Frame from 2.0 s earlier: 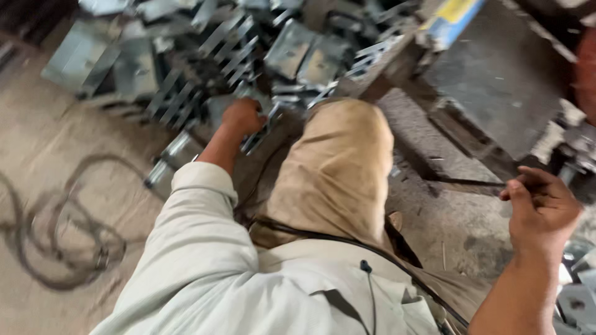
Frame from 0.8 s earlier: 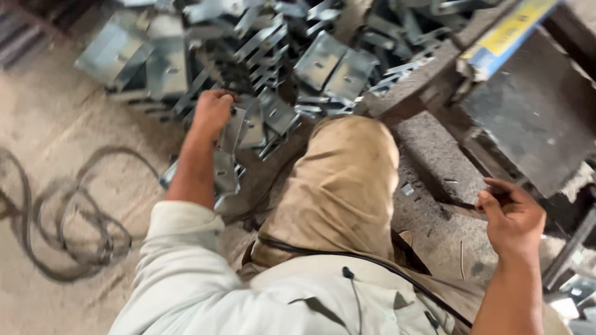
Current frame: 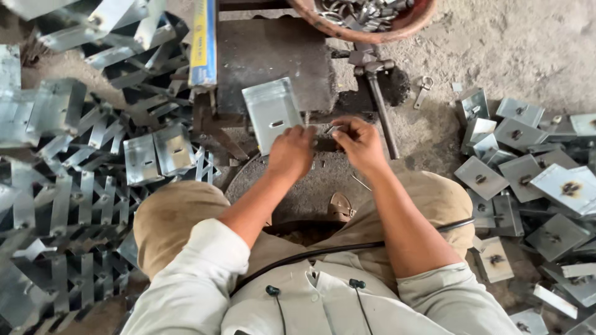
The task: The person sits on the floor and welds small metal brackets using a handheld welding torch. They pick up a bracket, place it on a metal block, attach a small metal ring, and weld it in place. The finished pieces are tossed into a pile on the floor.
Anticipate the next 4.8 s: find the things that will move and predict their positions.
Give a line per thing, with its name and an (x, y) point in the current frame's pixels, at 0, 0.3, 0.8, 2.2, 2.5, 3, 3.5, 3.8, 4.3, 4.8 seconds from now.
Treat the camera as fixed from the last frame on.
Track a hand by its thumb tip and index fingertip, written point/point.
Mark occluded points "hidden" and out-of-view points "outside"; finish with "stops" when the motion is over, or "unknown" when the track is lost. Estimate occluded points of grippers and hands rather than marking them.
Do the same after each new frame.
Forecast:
rectangular slotted metal bracket: (274, 115) (293, 92) hidden (255, 130) (248, 133) (243, 138) (251, 134) (258, 132) (230, 134) (256, 98)
metal ring with clip: hidden hidden hidden (262, 116) (264, 115) (269, 112) (270, 111) (275, 112) (258, 112) hidden
ball-peen hammer: (376, 91) (376, 91) (376, 91) (372, 102) (362, 117) (496, 172) (295, 123) (319, 155) (339, 126) (364, 103)
left hand: (313, 141)/(312, 132) (323, 124)/(310, 112) (380, 26)/(345, 17) (260, 95)/(260, 96) (262, 99)/(261, 97) (268, 95)/(272, 96) (270, 99)/(268, 88) (265, 101)/(263, 93) (256, 99)/(247, 91) (268, 115)/(261, 105)
right hand: (334, 135)/(332, 125) (316, 145)/(316, 136) (320, 142)/(319, 131) (376, 135)/(385, 118) (360, 141)/(373, 126) outside/(580, 184) (324, 168)/(331, 158) (330, 173)/(334, 175) (366, 154)/(374, 135) (376, 141)/(382, 124)

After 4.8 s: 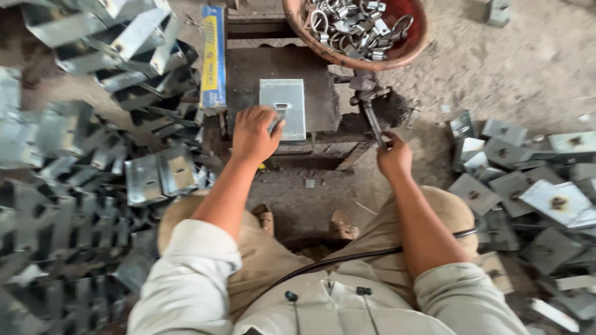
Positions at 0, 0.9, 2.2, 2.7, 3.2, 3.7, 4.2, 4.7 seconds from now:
rectangular slotted metal bracket: (282, 109) (270, 108) stops
ball-peen hammer: (371, 112) (361, 123) stops
welding electrode holder with cable: hidden hidden (390, 164) (374, 167) stops
left hand: (282, 126)/(275, 116) (268, 96)/(263, 95) (259, 95)/(257, 94) (260, 96)/(257, 94) (260, 96)/(258, 94) (254, 94)/(252, 90) (254, 95)/(253, 92) (258, 96)/(255, 96)
right hand: (379, 147)/(383, 131) (492, 222)/(481, 217) (362, 178)/(387, 163) (351, 180)/(374, 164) (348, 181)/(370, 161) (345, 182)/(371, 168) (349, 179)/(370, 164) (346, 179)/(369, 164)

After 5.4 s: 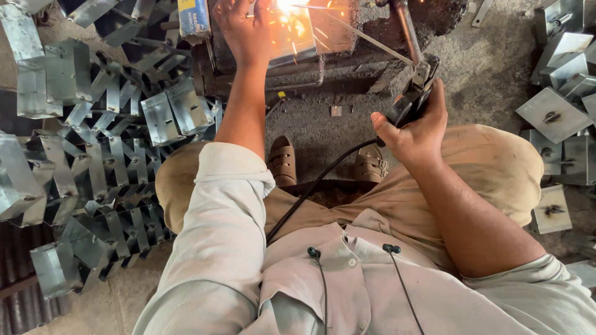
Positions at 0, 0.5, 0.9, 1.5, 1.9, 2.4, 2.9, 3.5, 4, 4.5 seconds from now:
rectangular slotted metal bracket: (287, 20) (281, 20) (272, 16) (265, 20) outside (293, 16) (292, 16) (293, 18) stops
welding electrode holder with cable: (412, 98) (454, 78) (453, 70) (464, 71) (468, 77) (446, 85) (438, 82) stops
left hand: outside outside (322, 53)/(250, 37) (232, 73)/(291, 45) (253, 38)/outside (256, 69)/outside stops
right hand: (376, 116)/(409, 93) (431, 80)/(451, 61) (434, 73)/(452, 59) (453, 68)/(465, 56) (457, 70)/(480, 56) (423, 85)/(448, 72) (413, 88)/(437, 72) (413, 86)/(434, 70) stops

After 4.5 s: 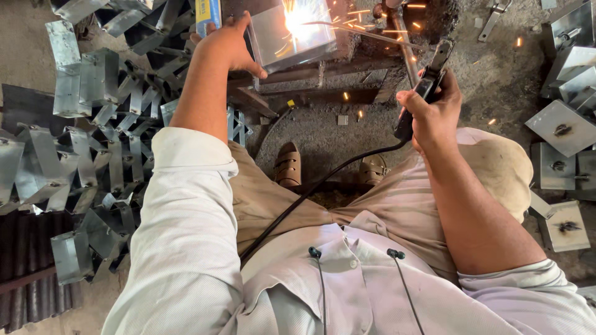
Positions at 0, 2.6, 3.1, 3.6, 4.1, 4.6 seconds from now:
rectangular slotted metal bracket: (293, 33) (270, 26) (270, 26) (270, 26) (270, 26) (278, 24)
welding electrode holder with cable: (426, 88) (271, 136) (272, 135) (390, 50) (565, 160) (506, 198)
right hand: (404, 93)/(422, 77) (272, 147)/(263, 117) (273, 147)/(266, 115) (389, 50)/(400, 25) outside/(575, 144) (501, 197)/(492, 188)

